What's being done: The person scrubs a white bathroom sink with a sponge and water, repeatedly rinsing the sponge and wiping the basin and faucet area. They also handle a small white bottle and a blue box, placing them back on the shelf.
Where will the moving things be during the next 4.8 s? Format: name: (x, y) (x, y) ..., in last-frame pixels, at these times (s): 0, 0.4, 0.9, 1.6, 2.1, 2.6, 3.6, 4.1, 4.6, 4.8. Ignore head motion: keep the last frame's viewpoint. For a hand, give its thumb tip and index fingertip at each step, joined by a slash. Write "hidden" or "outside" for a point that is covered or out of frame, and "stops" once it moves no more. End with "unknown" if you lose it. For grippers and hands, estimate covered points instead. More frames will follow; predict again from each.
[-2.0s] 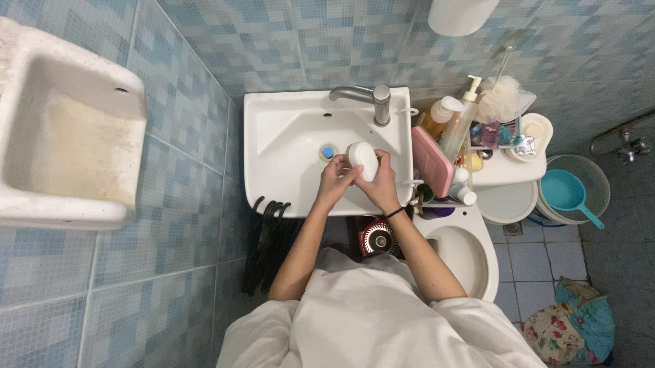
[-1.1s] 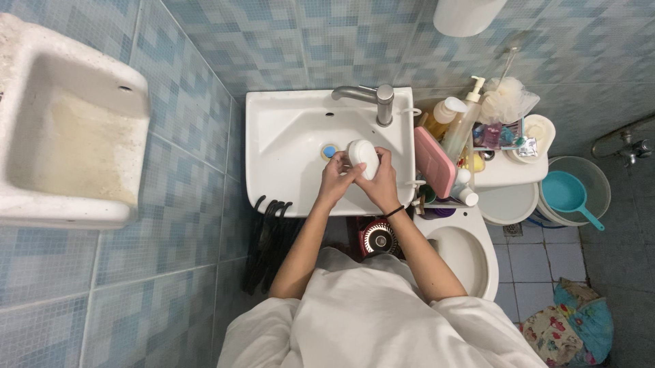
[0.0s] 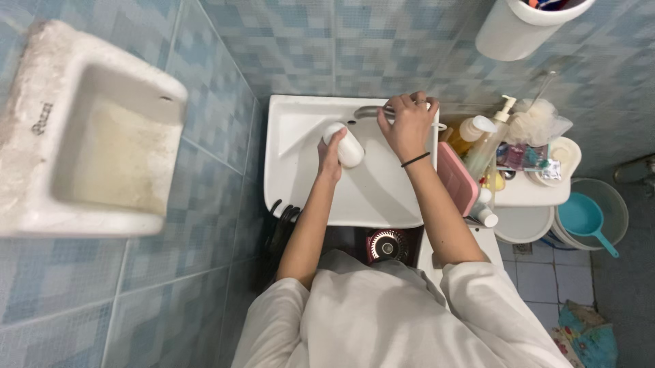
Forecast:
white oval scrub brush with yellowish bristles: (345, 145) (359, 135) (359, 136) (366, 127) (359, 127) (342, 147) (362, 145) (351, 142) (353, 130) (358, 124)
metal faucet handle with lever: (418, 106) (428, 110) (428, 111) (426, 113) (423, 112) (412, 106) (412, 106) (412, 106) (406, 116) (414, 116)
left hand: (342, 130)/(341, 127) (361, 120)/(362, 109) (359, 121)/(356, 110) (381, 125)/(370, 106) (370, 120)/(364, 108) (342, 129)/(345, 137) (363, 122)/(373, 123) (355, 122)/(348, 122) (354, 113)/(359, 107) (361, 108)/(367, 103)
right hand: (380, 109)/(390, 108) (387, 110)/(395, 114) (387, 117)/(393, 108) (386, 123)/(395, 105) (398, 124)/(403, 124) (340, 154)/(341, 149) (353, 128)/(356, 127) (369, 133)/(368, 136) (398, 137)/(400, 110) (398, 127)/(410, 108)

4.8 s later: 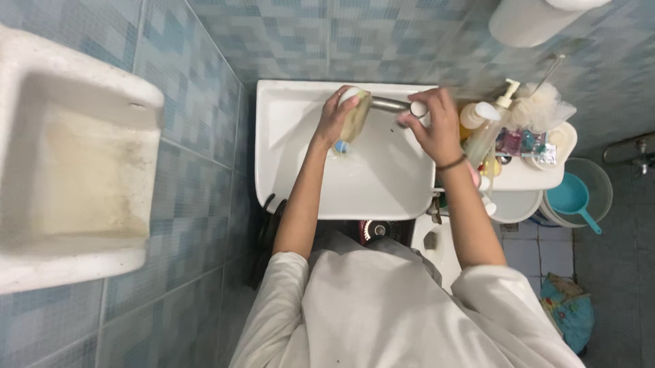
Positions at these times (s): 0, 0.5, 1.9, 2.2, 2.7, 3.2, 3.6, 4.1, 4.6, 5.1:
white oval scrub brush with yellowish bristles: (354, 113) (319, 125) (335, 141) (308, 148) (355, 127) (353, 124) (322, 140) (337, 146) (348, 155) (342, 147)
small round blue piece: (340, 147) (340, 147) (339, 167) (354, 162) (353, 150) (353, 137) (352, 127) hidden hidden hidden
left hand: (357, 97)/(363, 91) (321, 102)/(314, 100) (336, 124)/(322, 125) (306, 127)/(297, 130) (360, 109)/(362, 101) (357, 106)/(360, 95) (311, 117)/(318, 116) (330, 119)/(344, 123) (341, 132)/(340, 140) (335, 127)/(336, 132)
right hand: (399, 118)/(412, 97) (347, 144)/(343, 131) (339, 139)/(327, 139) (343, 144)/(340, 153) (386, 113)/(394, 100) (389, 128)/(392, 120) (351, 102)/(342, 102) (333, 138)/(326, 133) (351, 124)/(345, 119) (347, 126)/(342, 119)

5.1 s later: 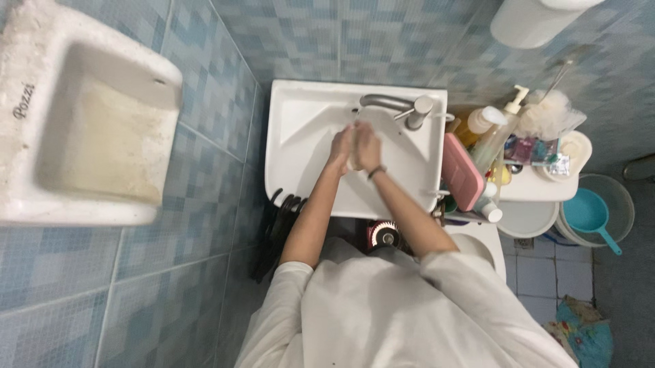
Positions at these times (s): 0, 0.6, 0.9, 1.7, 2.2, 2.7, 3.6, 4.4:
white oval scrub brush with yellowish bristles: (354, 148) (367, 148) (368, 147) (549, 156) (521, 227) (462, 193) (350, 135) (356, 123)
small round blue piece: hidden hidden hidden (537, 198) (561, 167) (551, 156) stops
left hand: (348, 127)/(349, 134) (365, 129)/(359, 135) (385, 138)/(371, 128) (554, 125)/(558, 129) (528, 196)/(545, 216) (456, 163)/(480, 168) (345, 112)/(361, 115) (351, 104)/(363, 100)
right hand: (359, 127)/(355, 120) (377, 143)/(372, 136) (381, 152)/(374, 147) (572, 197)/(583, 189) (598, 151)/(605, 149) (648, 144)/(638, 143) (354, 128)/(350, 136) (406, 110)/(406, 95)

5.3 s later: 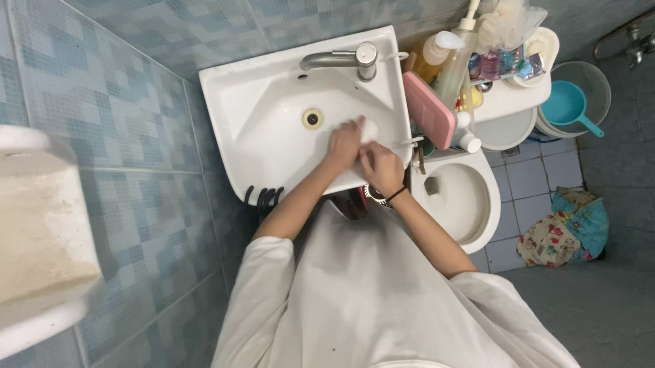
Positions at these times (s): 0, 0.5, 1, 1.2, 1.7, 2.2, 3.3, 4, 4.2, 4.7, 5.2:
white oval scrub brush with yellowish bristles: (365, 134) (367, 133) (358, 126) (347, 113) (274, 147) (295, 113) (244, 102) (240, 130) (226, 114) (221, 108) (237, 132)
left hand: (365, 141)/(356, 115) (365, 129)/(350, 114) (335, 159)/(327, 147) (322, 164)/(312, 157) (278, 135)/(267, 130) (231, 134)/(213, 125) (221, 141)/(212, 127) (219, 143)/(211, 128) (215, 146)/(208, 135) (208, 145)/(195, 135) (208, 145)/(192, 134)
right hand: (362, 152)/(367, 154) (366, 137)/(373, 128) (354, 142)/(353, 114) (339, 126)/(336, 100) (289, 167)/(270, 142) (277, 119)/(289, 90) (236, 114)/(235, 85) (224, 139)/(232, 109) (210, 123)/(219, 94) (207, 117)/(213, 82) (220, 137)/(224, 108)

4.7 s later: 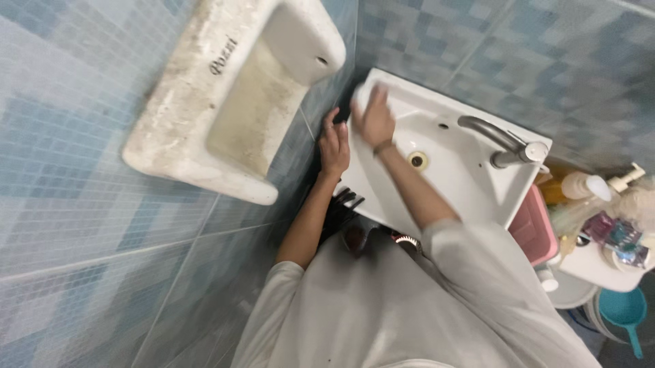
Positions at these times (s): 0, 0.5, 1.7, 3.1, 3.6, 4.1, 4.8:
white oval scrub brush with yellowish bristles: (367, 103) (363, 129) (371, 114) (382, 112) (373, 74) (378, 94) (379, 92)
left hand: (343, 123)/(336, 107) (346, 123)/(337, 106) (352, 124)/(344, 116) (352, 132)/(349, 118) stops
right hand: (352, 102)/(379, 81) (348, 123)/(370, 105) (355, 102)/(379, 93) (369, 119)/(390, 95) (359, 80)/(381, 55) (363, 98)/(385, 74) (363, 92)/(385, 70)

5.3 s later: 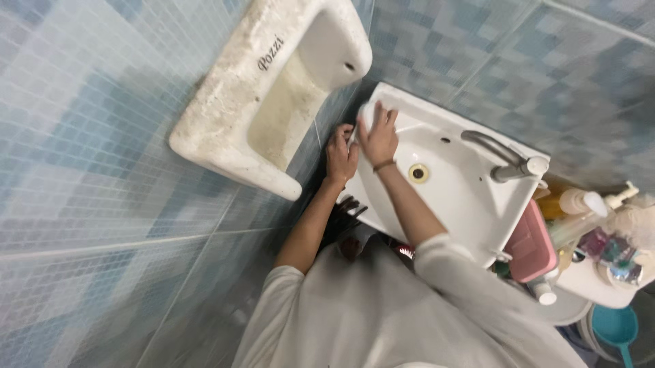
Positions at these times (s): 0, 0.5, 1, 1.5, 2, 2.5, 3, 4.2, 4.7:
white oval scrub brush with yellowish bristles: (372, 120) (378, 102) (412, 108) (422, 115) (408, 110) (387, 103) (386, 107) (382, 116) (378, 124)
left hand: (354, 141)/(349, 126) (354, 142)/(349, 128) (354, 139)/(348, 126) (383, 135)/(383, 120) (402, 122)/(393, 116) (382, 113)/(377, 99) (388, 119)/(383, 104) (368, 136)/(357, 118) (364, 131)/(361, 119)
right hand: (359, 119)/(381, 102) (364, 102)/(382, 82) (395, 107)/(417, 89) (405, 114)/(430, 98) (398, 114)/(414, 90) (380, 110)/(394, 89) (383, 106)/(400, 91) (369, 110)/(392, 101) (365, 124)/(384, 111)

